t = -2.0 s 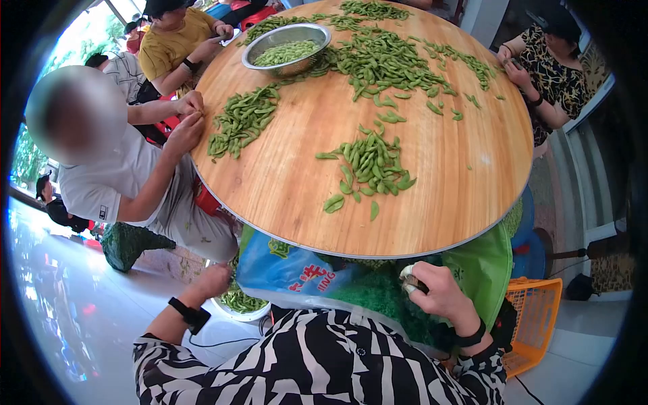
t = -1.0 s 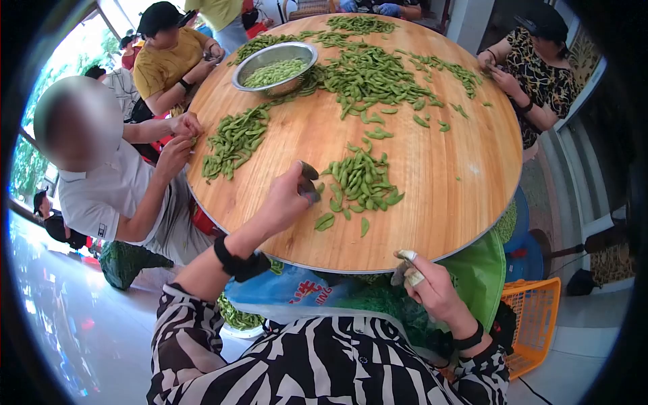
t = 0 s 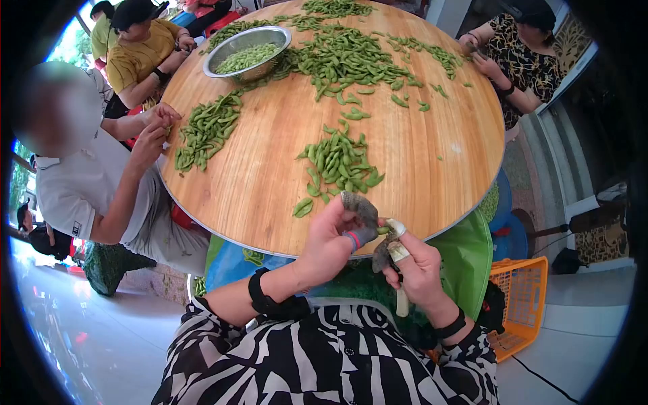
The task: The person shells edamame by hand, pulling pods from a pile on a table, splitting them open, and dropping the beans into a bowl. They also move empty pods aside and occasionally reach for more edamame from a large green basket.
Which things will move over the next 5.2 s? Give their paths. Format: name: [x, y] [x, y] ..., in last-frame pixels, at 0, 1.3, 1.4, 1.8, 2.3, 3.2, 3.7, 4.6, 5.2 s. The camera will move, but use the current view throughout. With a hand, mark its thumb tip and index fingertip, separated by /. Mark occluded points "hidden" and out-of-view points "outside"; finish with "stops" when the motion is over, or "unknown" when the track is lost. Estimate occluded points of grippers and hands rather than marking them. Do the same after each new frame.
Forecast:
small knife with cream handle: [400, 281] [407, 261] [409, 261] [410, 279] [407, 270] [384, 264] [376, 268] [378, 254] [404, 278]
green edamame pod: [383, 231] [395, 238] [391, 239] [394, 244] [388, 249] [368, 261] [348, 258] hidden hidden
left hand: [367, 231]/[370, 210] [382, 231]/[385, 228] [381, 230]/[383, 227] [387, 252]/[391, 237] [378, 248]/[383, 243] [356, 267]/[360, 256] [328, 272]/[334, 258] [357, 273]/[357, 260] [288, 217]/[287, 207]
right hand: [395, 246]/[381, 221] [395, 262]/[392, 234] [397, 258]/[397, 232] [400, 242]/[395, 240] [392, 254]/[395, 247] [375, 268]/[376, 254] [364, 276]/[362, 261] [377, 258]/[382, 251] [400, 239]/[392, 231]

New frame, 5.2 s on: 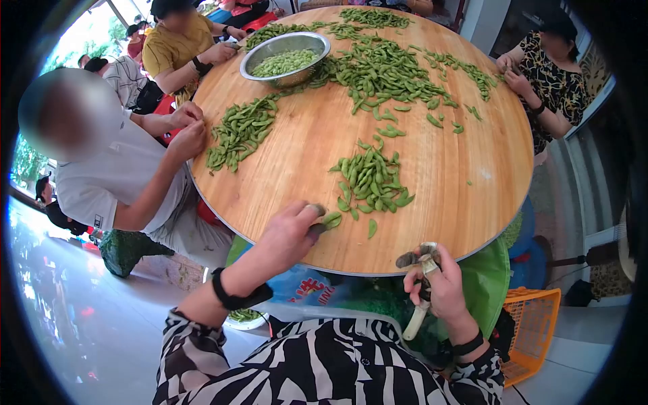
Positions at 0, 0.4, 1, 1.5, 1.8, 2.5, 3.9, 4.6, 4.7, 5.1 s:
small knife with cream handle: [422, 301] [401, 317] [423, 312] [422, 311] [423, 306] [423, 322] [431, 306] [432, 307] [428, 310] [419, 314]
green edamame pod: [330, 218] [359, 231] [410, 255] [413, 256] [410, 262] [410, 274] [412, 274] hidden hidden hidden
left hand: [316, 229]/[317, 219] [337, 222]/[340, 208] [398, 258]/[408, 248] [401, 260]/[411, 248] [398, 257]/[409, 252] [382, 288]/[392, 272] [400, 289]/[411, 269] [290, 213]/[311, 204] [302, 216]/[318, 208] [331, 210]/[341, 200]
right hand: [424, 262]/[417, 254] [401, 285]/[386, 281] [428, 272]/[410, 245] [429, 271]/[412, 246] [425, 271]/[410, 248] [421, 281]/[404, 266] [416, 289]/[415, 281] [441, 273]/[424, 264] [439, 273]/[421, 264] [426, 278]/[407, 274]

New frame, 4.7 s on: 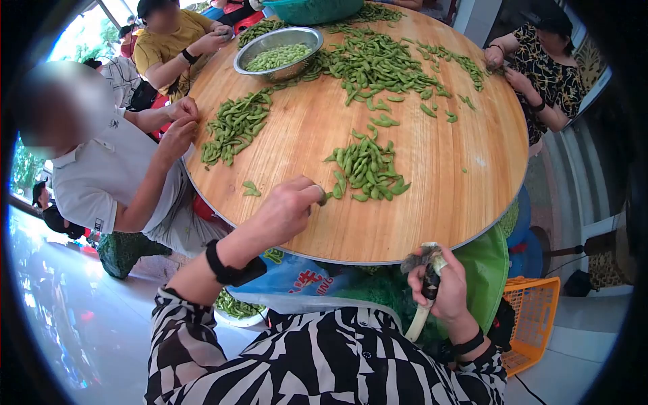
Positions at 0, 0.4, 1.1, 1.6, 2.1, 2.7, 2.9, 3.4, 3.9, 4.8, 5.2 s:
small knife with cream handle: [427, 298] [419, 302] [430, 300] [426, 289] [414, 281] [408, 282] [408, 283] [412, 283] [417, 281] [421, 286] [417, 256]
green edamame pod: hidden hidden hidden hidden [397, 223] [393, 220] [393, 221] [396, 225] [396, 234] [398, 227] [402, 244]
left hand: [298, 206]/[314, 197] [327, 199]/[336, 189] [306, 181]/[309, 166] [358, 206]/[357, 197] [383, 231]/[392, 215] [384, 227]/[385, 210] [387, 226]/[386, 205] [387, 228]/[385, 206] [381, 227]/[382, 214] [388, 232]/[393, 225] [382, 253]/[393, 241]
right hand: [437, 260]/[419, 251] [425, 265]/[405, 262] [434, 261]/[413, 257] [423, 250]/[400, 238] [408, 244]/[392, 237] [406, 248]/[391, 228] [405, 246]/[392, 222] [407, 246]/[392, 218] [409, 243]/[393, 223] [411, 245]/[397, 240] [405, 255]/[413, 238]

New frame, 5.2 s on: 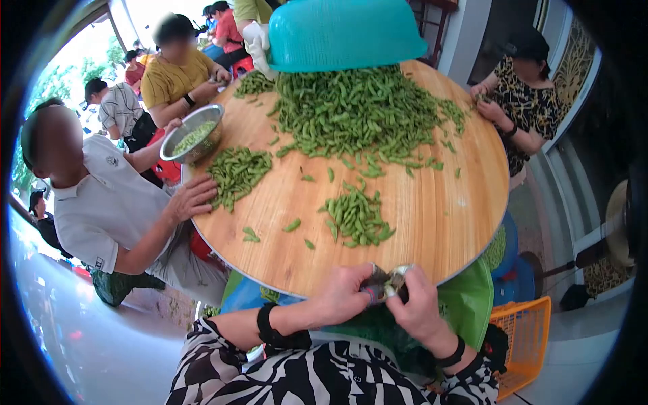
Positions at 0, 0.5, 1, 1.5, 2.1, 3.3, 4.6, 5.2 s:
small knife with cream handle: [401, 293] [398, 300] [411, 314] [397, 325] [397, 318] [395, 313] [374, 314] [403, 317]
green edamame pod: [388, 283] [350, 303] hidden hidden hidden hidden hidden hidden
green edamame pod: hidden hidden hidden hidden hidden hidden [348, 247] [389, 263]
left hand: [370, 292]/[380, 281] [337, 305]/[339, 298] [308, 231]/[304, 226] [319, 227]/[319, 218] [334, 235]/[331, 227] [369, 268]/[368, 252] [336, 263]/[342, 252] [378, 272]/[380, 253]
right hand: [390, 292]/[397, 277] [392, 304]/[398, 295] [413, 284]/[394, 280] [396, 300]/[379, 298] [397, 291]/[380, 278] [392, 279]/[379, 257] [375, 322]/[366, 311] [403, 280]/[386, 261]

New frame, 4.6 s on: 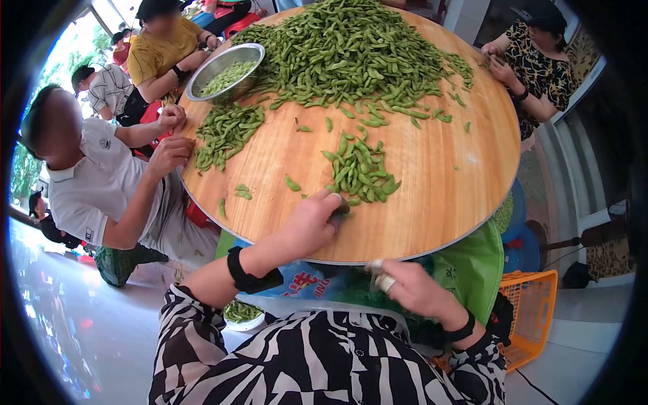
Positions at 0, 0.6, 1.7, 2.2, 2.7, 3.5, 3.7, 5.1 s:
small knife with cream handle: [379, 277] [411, 282] [415, 292] [439, 270] [410, 260] [389, 276] [397, 278] [401, 282]
green edamame pod: [349, 202] [395, 220] [400, 235] [403, 239] [396, 258] hidden hidden hidden
curved edamame pod: [293, 184] [293, 184] [293, 184] [293, 184] [293, 184] [258, 191] [250, 193] hidden
left hand: [336, 220]/[342, 208] [383, 230]/[385, 208] [386, 237]/[389, 230] [389, 248]/[397, 235] [376, 269]/[389, 258] [294, 204]/[305, 192] [243, 205]/[248, 191] [360, 227]/[363, 213]
right hand: [379, 287]/[370, 275] [411, 240]/[392, 217] [411, 254]/[396, 231] [418, 250]/[425, 230] [402, 265]/[409, 254] [385, 281]/[391, 271] [391, 282]/[398, 273] [396, 242]/[379, 221]

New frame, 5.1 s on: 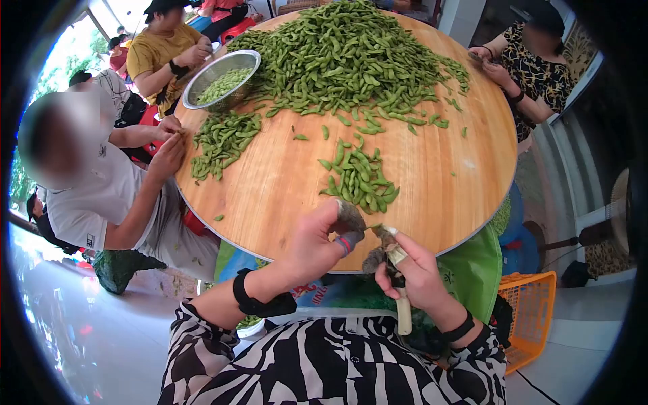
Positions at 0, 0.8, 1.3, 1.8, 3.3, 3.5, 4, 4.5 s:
small knife with cream handle: [400, 291] [395, 294] [402, 293] [421, 296] [423, 264] [411, 259] [401, 265] [389, 280]
green edamame pod: [373, 227] [376, 232] [380, 235] [384, 241] [399, 255] [392, 260] hidden hidden
left hand: [359, 237]/[361, 223] [369, 236]/[366, 217] [373, 239]/[368, 219] [367, 233]/[366, 222] [387, 253]/[390, 251] [385, 259]/[389, 257] [376, 255]/[380, 244] [357, 275]/[358, 267]
right hand: [394, 251]/[377, 230] [394, 251]/[375, 227] [396, 256]/[379, 232] [407, 252]/[377, 232] [405, 253]/[405, 247] [400, 260]/[403, 252] [385, 267]/[394, 260] [383, 286]/[388, 276]

